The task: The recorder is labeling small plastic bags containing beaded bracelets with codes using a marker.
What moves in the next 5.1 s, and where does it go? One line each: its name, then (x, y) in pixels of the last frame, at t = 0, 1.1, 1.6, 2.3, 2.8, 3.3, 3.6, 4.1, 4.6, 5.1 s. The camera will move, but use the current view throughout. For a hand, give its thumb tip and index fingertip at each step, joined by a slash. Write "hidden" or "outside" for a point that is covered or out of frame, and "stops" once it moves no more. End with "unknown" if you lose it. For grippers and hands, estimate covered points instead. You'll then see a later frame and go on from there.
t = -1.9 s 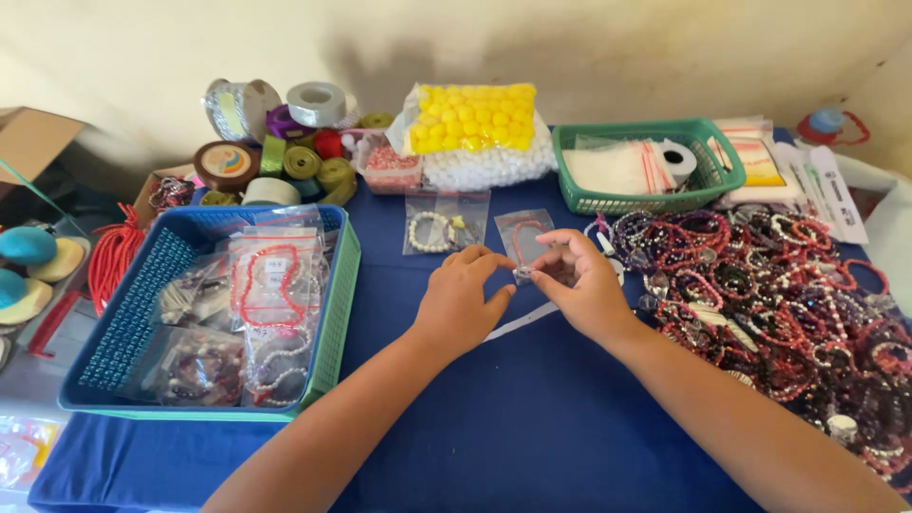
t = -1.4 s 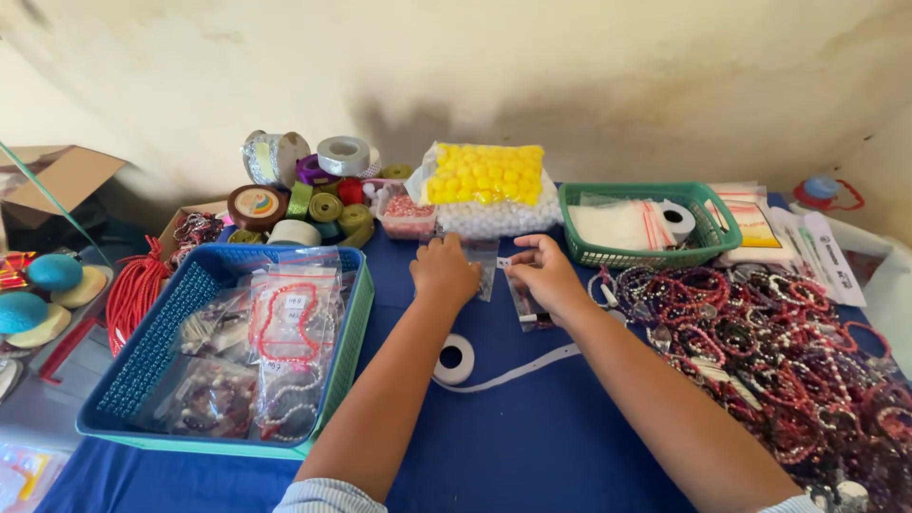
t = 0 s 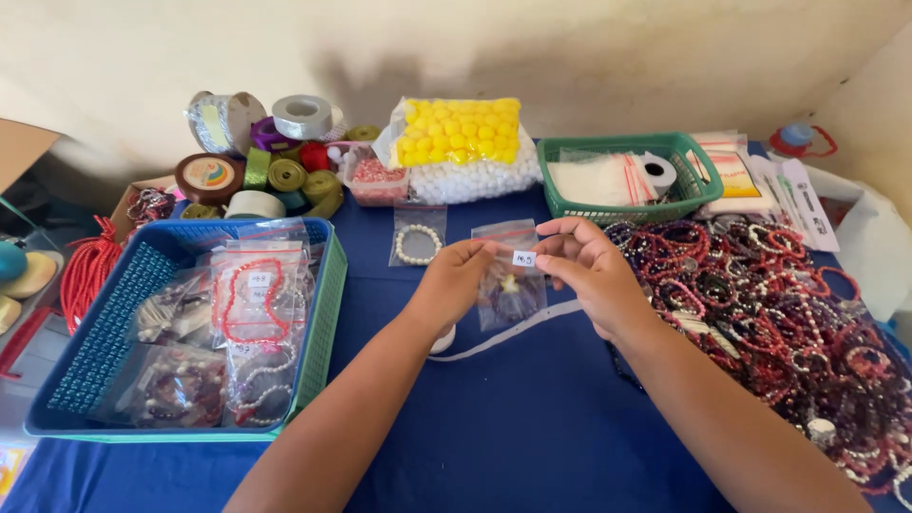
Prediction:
bag with purple bracelet and yellow charm: (509, 276) (510, 315) (507, 310) (514, 309) (515, 310) (514, 306) (515, 307) (517, 306) (514, 299) (516, 285)
small white code label ending in 9: (524, 258) (515, 301) (508, 293) (515, 300) (516, 300) (516, 297) (516, 300) (517, 297) (514, 291) (517, 272)
left hand: (493, 248)/(513, 255) (498, 283)/(512, 271) (499, 294)/(504, 263) (510, 297)/(510, 266) (508, 297)/(507, 260) (509, 297)/(505, 262) (508, 297)/(507, 262) (507, 301)/(507, 264) (508, 299)/(505, 270) (502, 291)/(501, 274)
right hand: (542, 262)/(540, 235) (529, 293)/(528, 268) (523, 297)/(522, 262) (523, 294)/(555, 242) (525, 298)/(552, 243) (527, 298)/(553, 243) (529, 293)/(556, 242) (528, 294)/(557, 242) (535, 294)/(554, 247) (539, 289)/(556, 281)

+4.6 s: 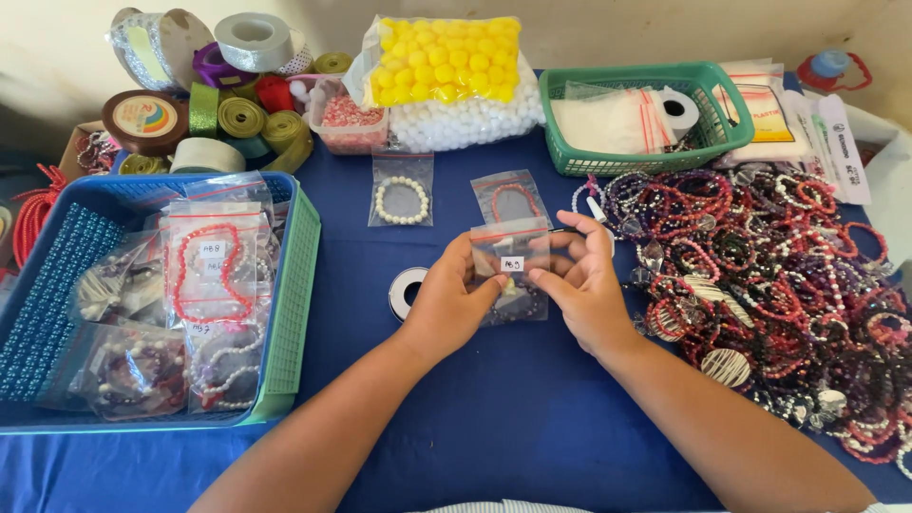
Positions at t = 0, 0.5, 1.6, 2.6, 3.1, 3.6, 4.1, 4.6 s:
bag with purple bracelet and yellow charm: (512, 274) (514, 256) (223, 316) (219, 350) stops
black marker with white cap: (543, 238) (543, 238) (543, 238) (539, 247) (544, 233) (593, 259) (565, 278) (568, 271)
small white code label ending in 9: (512, 264) (515, 242) (215, 300) (216, 329) stops
left hand: (505, 279)/(502, 245) (498, 271)/(497, 249) (147, 282)/(97, 244) (508, 310)/(511, 273) (506, 303)/(512, 290) (501, 298)/(512, 291) (505, 295)/(508, 286) (501, 294)/(504, 286)
right hand: (536, 273)/(560, 217) (541, 267)/(562, 258) (276, 297)/(265, 263) (536, 259)/(538, 242) (565, 244)/(560, 229) (558, 251)/(558, 245) (529, 288)/(541, 274) (542, 285)/(547, 269)

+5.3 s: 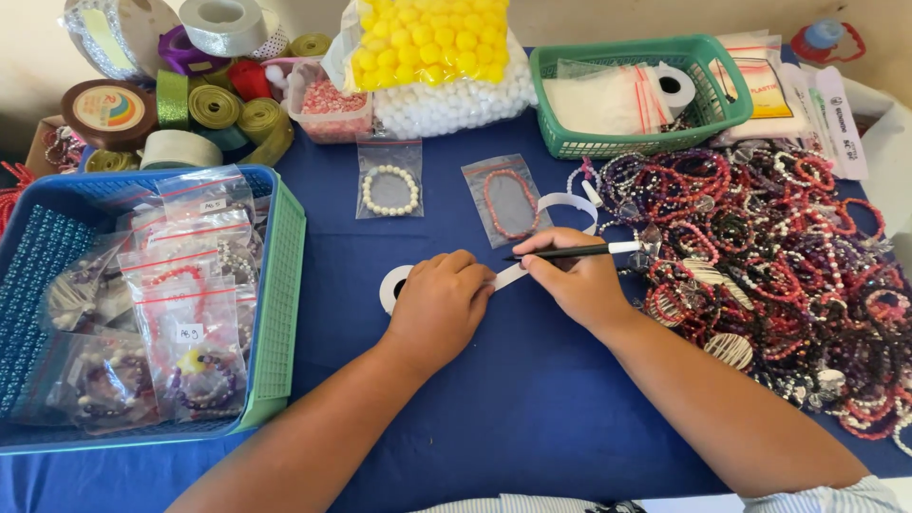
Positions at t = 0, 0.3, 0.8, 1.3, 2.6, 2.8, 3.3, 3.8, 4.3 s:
black marker with white cap: (574, 251) (564, 252) (561, 253) (563, 249) (593, 234) (580, 236) (525, 244) (526, 282) (526, 282)
right hand: (525, 259)/(518, 251) (521, 269)/(520, 267) (520, 268)/(519, 267) (522, 265)/(521, 264) (539, 240)/(536, 236) (553, 217)/(549, 204) (542, 238)/(529, 222) (505, 284)/(510, 256) (509, 282)/(511, 249)

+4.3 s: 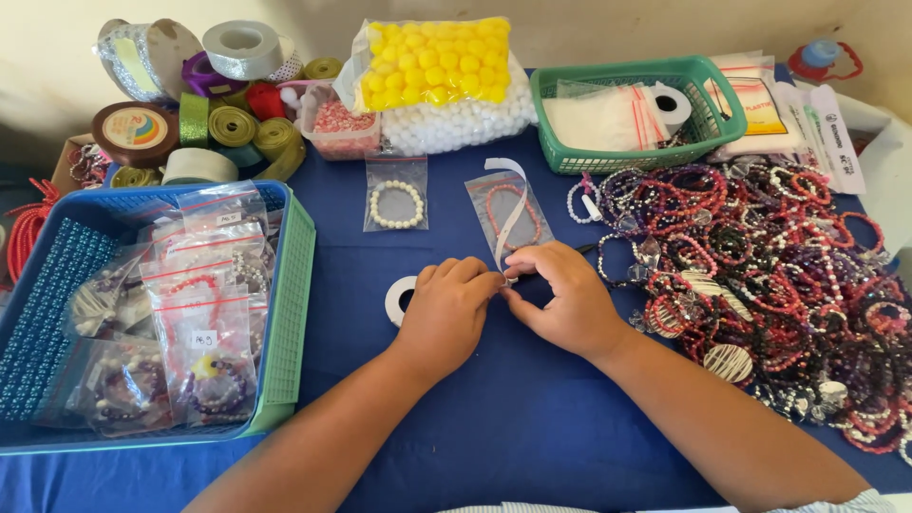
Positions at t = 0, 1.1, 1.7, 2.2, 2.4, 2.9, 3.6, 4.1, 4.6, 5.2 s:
bag with white pearl bracelet: (395, 197) (395, 197) (395, 197) (417, 209) (416, 211) (421, 219) (502, 292) (503, 299) (499, 299) (509, 297)
small white code label ending in 10: (509, 281) (505, 282) (499, 267) (449, 199) (442, 201) (451, 205) (519, 272) (509, 279) (501, 276) (511, 279)
left hand: (489, 295)/(503, 283) (505, 294)/(504, 275) (490, 278)/(488, 256) (418, 207)/(374, 178) (413, 199)/(368, 174) (420, 178)/(415, 177) (481, 252)/(499, 243) (493, 270)/(506, 263) (496, 279)/(500, 263) (503, 282)/(510, 262)
right hand: (509, 293)/(511, 260) (517, 282)/(523, 254) (505, 263)/(514, 221) (458, 199)/(468, 168) (451, 200)/(457, 173) (470, 201)/(470, 176) (544, 266)/(542, 231) (531, 273)/(533, 244) (524, 292)/(527, 247) (528, 280)/(559, 218)

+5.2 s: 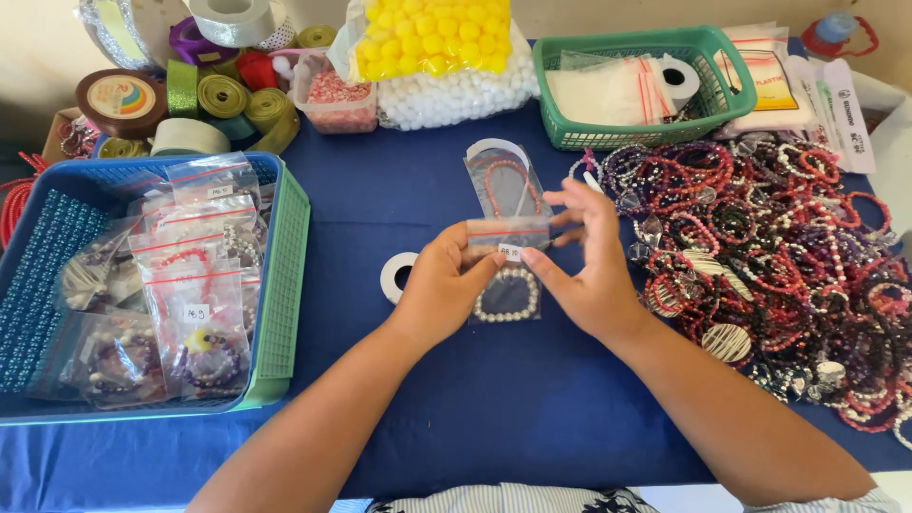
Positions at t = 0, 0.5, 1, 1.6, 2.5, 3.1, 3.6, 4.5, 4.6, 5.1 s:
bag with white pearl bracelet: (507, 272) (512, 280) (515, 269) (516, 250) (289, 217) (211, 250) (200, 255) stops
black marker with white cap: (525, 327) (525, 327) (525, 327) (525, 327) (525, 327) (525, 327) (525, 327) (612, 240) (646, 270) (590, 292)
small white code label ending in 10: (509, 252) (516, 260) (519, 247) (520, 223) (270, 176) (219, 202) (178, 222) stops
left hand: (501, 256)/(509, 235) (506, 265)/(504, 233) (505, 263)/(497, 227) (503, 260)/(495, 232) (223, 264)/(147, 194) (186, 273)/(117, 215) (477, 305)/(473, 255) (493, 278)/(509, 263) (499, 282)/(516, 272) (504, 291)/(505, 282)
right hand: (528, 254)/(561, 187) (531, 250)/(550, 201) (537, 246)/(559, 196) (534, 250)/(550, 205) (321, 233)/(324, 203) (330, 239)/(327, 220) (523, 260)/(520, 246) (584, 246)/(584, 231) (580, 254)/(592, 242) (549, 287)/(568, 285)

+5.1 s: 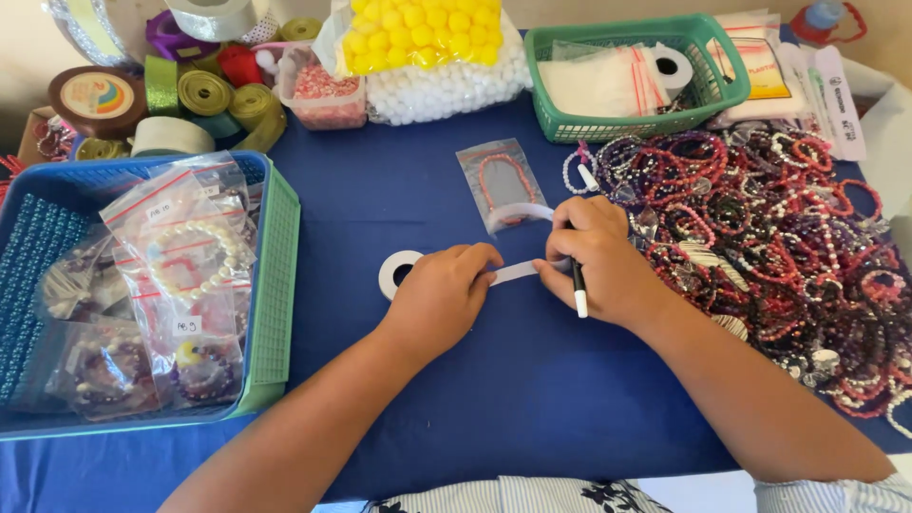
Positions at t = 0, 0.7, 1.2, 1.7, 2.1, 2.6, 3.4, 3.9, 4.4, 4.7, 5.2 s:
bag with red bracelet: (502, 182) (502, 182) (502, 182) (502, 182) (502, 182) (502, 182) (502, 182) (502, 182) (508, 202) (501, 202) (500, 189)
black marker with white cap: (576, 271) (572, 239) (563, 247) (566, 246) (566, 246) (567, 247) (652, 214) (550, 253) (531, 251) stops
white label roll with trailing strip: (406, 275) (401, 273) (403, 272) (403, 271) (402, 271) (403, 272) (393, 297) (406, 345) (406, 345) (406, 345) hidden
left hand: (492, 275)/(492, 266) (490, 276)/(488, 276) (490, 274)/(488, 275) (491, 274)/(489, 276) (490, 275)/(488, 276) (490, 275)/(488, 276) (496, 274)/(488, 269) (493, 286)/(486, 281) (484, 217)/(456, 202) (482, 197)/(456, 188) (494, 257)/(473, 248)
right hand: (536, 271)/(556, 267) (532, 248)/(530, 239) (523, 265)/(526, 259) (524, 265)/(527, 260) (524, 265)/(529, 260) (525, 265)/(531, 260) (595, 194)/(601, 188) (572, 250)/(562, 233) (531, 181)/(536, 170) (512, 190)/(531, 180) (511, 243)/(518, 227)

